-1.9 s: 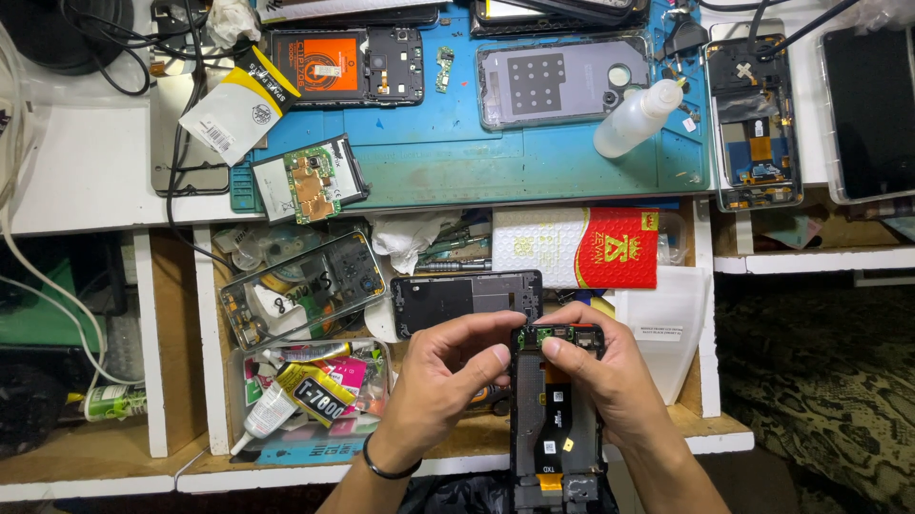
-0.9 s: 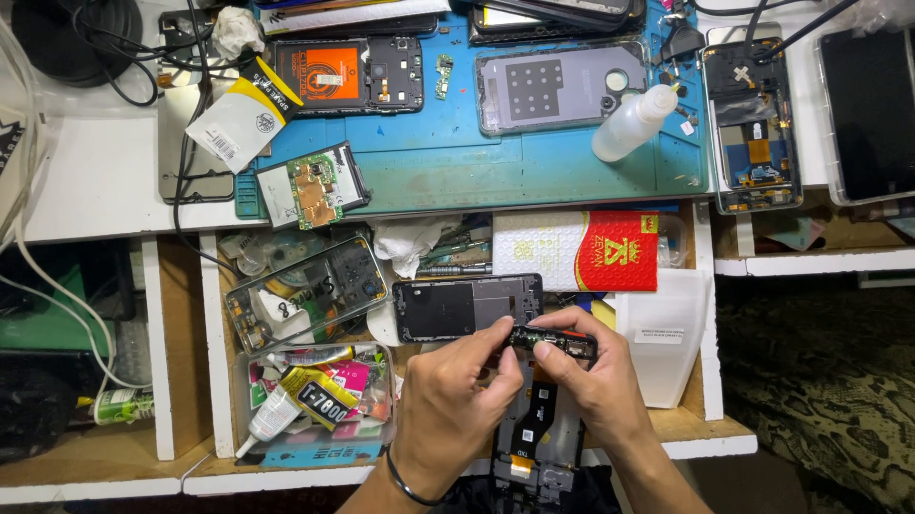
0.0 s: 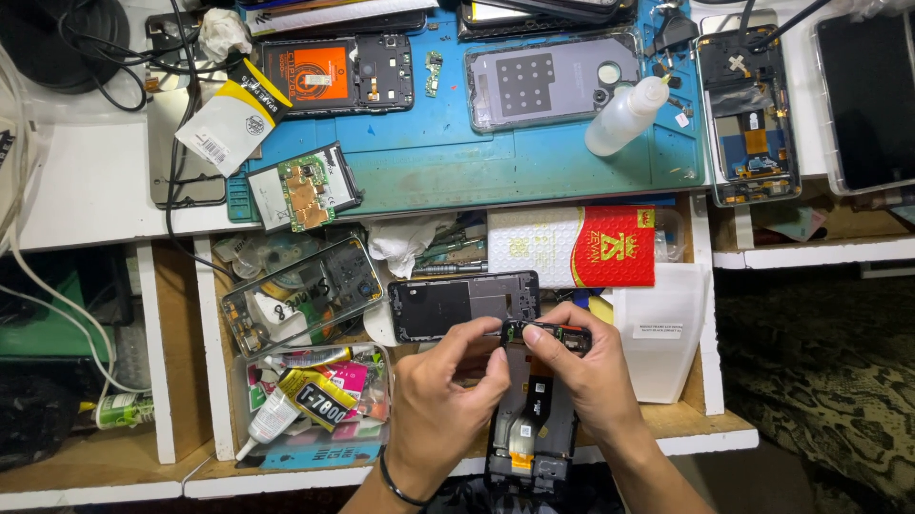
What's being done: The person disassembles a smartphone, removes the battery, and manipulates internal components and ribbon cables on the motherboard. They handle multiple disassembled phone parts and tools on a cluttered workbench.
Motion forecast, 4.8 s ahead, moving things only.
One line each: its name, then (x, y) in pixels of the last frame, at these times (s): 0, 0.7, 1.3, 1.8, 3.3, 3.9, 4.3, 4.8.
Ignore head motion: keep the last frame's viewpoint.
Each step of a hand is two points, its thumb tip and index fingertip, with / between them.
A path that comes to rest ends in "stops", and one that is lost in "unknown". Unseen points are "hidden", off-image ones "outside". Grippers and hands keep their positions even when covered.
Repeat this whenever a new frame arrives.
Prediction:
opened black smartphone frame with ribbon cable: (536, 407) (537, 382) (531, 365) (532, 363) (524, 363) (526, 362) (532, 374) (533, 387)
left hand: (503, 355)/(502, 324) (510, 318)/(502, 336) (499, 300)/(494, 305) (505, 304)/(500, 302) (497, 306)/(492, 314) (495, 307)/(492, 315) (493, 318)/(497, 294) (499, 320)/(504, 317)
right hand: (528, 330)/(535, 340) (533, 311)/(540, 321) (532, 291)/(540, 307) (534, 291)/(539, 301) (521, 300)/(526, 307) (522, 299)/(527, 306) (538, 292)/(539, 304) (535, 301)/(537, 313)

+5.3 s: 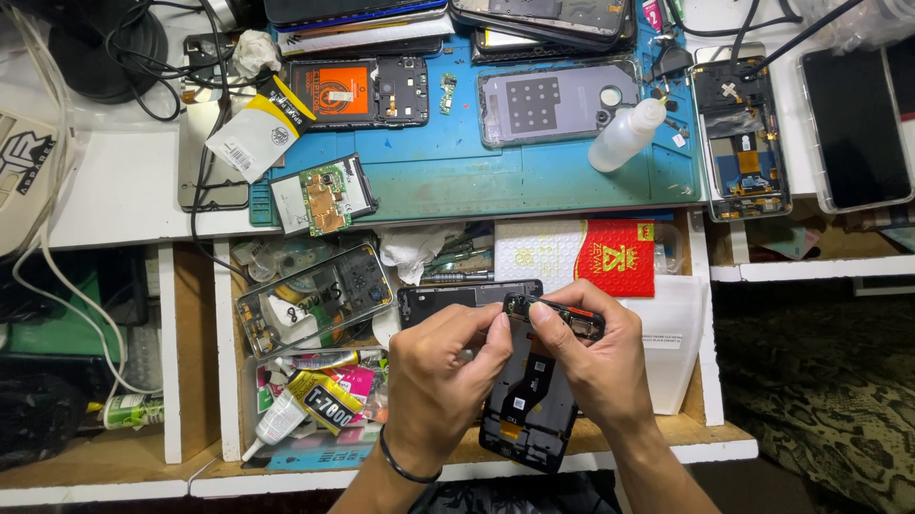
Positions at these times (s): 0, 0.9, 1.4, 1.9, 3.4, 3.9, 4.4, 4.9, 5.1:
opened black smartphone frame with ribbon cable: (538, 383) (543, 394) (541, 400) (545, 399) (554, 415) (557, 419) (556, 424) (555, 418) (553, 415)
left hand: (504, 318)/(510, 317) (502, 331)/(510, 323) (502, 334)/(505, 336) (508, 343)/(509, 333) (499, 346)/(497, 360) (499, 354)/(495, 360) (488, 359)/(482, 371) (513, 355)/(518, 338) (514, 348)/(517, 338)
right hand: (535, 310)/(537, 318) (541, 309)/(545, 322) (531, 321)/(538, 331) (541, 311)/(547, 326) (525, 328)/(533, 339) (520, 333)/(532, 345) (514, 339)/(527, 351) (528, 327)/(535, 338) (532, 326)/(540, 337)

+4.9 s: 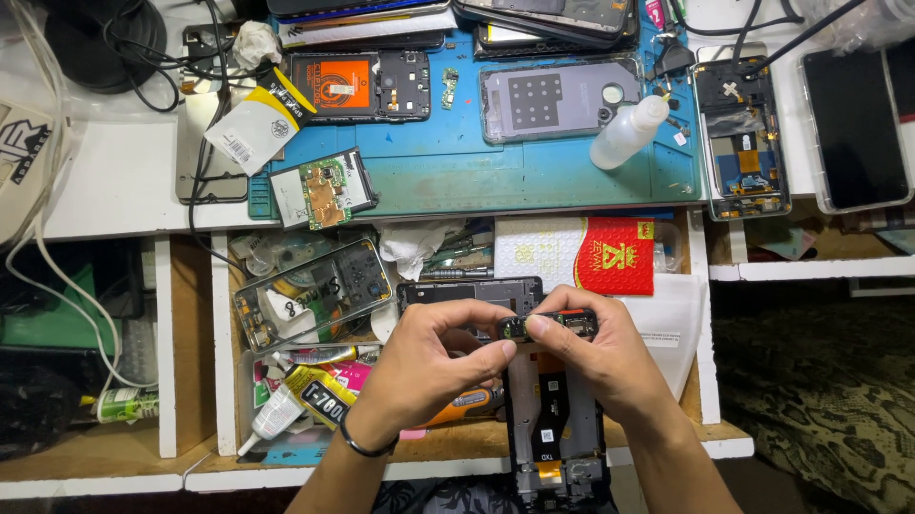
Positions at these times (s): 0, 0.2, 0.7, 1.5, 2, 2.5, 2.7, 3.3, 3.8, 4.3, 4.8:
left hand: (513, 349)/(518, 333) (514, 343)/(517, 333) (511, 338)/(516, 328) (514, 330)/(521, 310) (517, 318)/(526, 312) (516, 322)/(523, 316) (515, 323)/(525, 316) (514, 326)/(522, 308) (514, 326)/(522, 308) (517, 334)/(525, 315) (515, 327)/(524, 304)

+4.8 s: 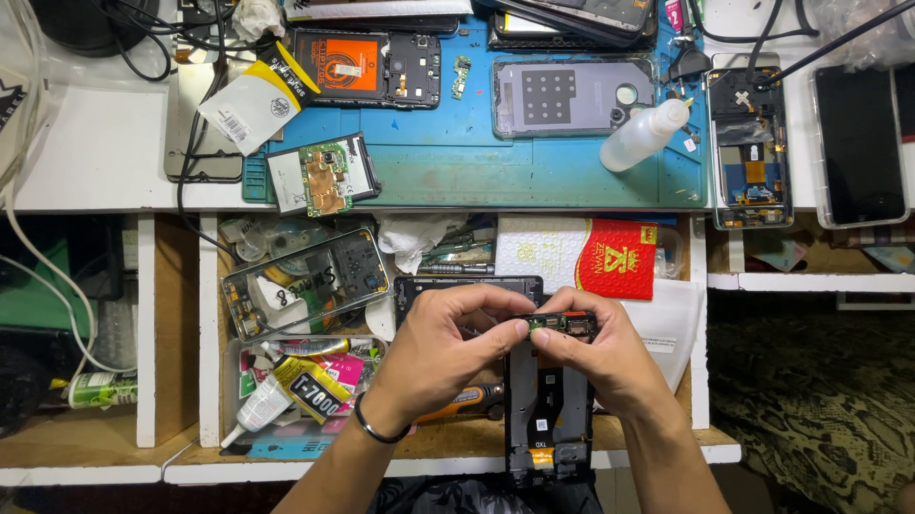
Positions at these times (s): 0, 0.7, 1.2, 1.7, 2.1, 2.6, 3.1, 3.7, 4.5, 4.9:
left hand: (524, 328)/(532, 305) (519, 333)/(536, 334) (520, 334)/(524, 333) (522, 336)/(528, 335) (519, 340)/(530, 324) (524, 346)/(536, 328) (525, 345)/(534, 330) (527, 347)/(541, 325) (530, 342)/(541, 329) (531, 347)/(530, 323)
right hand: (532, 336)/(538, 329) (536, 341)/(541, 330) (534, 343)/(541, 327) (532, 342)/(543, 327) (534, 343)/(545, 328) (533, 356)/(542, 345) (530, 357)/(538, 345) (538, 355)/(547, 345) (536, 356)/(545, 346) (541, 348)/(547, 336)

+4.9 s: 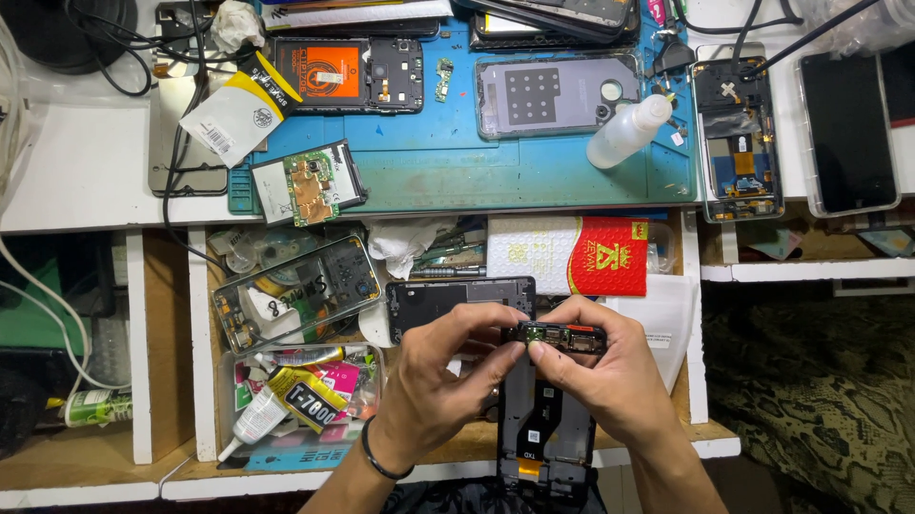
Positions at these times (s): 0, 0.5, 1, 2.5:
left hand: (519, 350)/(517, 326) (514, 352)/(526, 340) stops

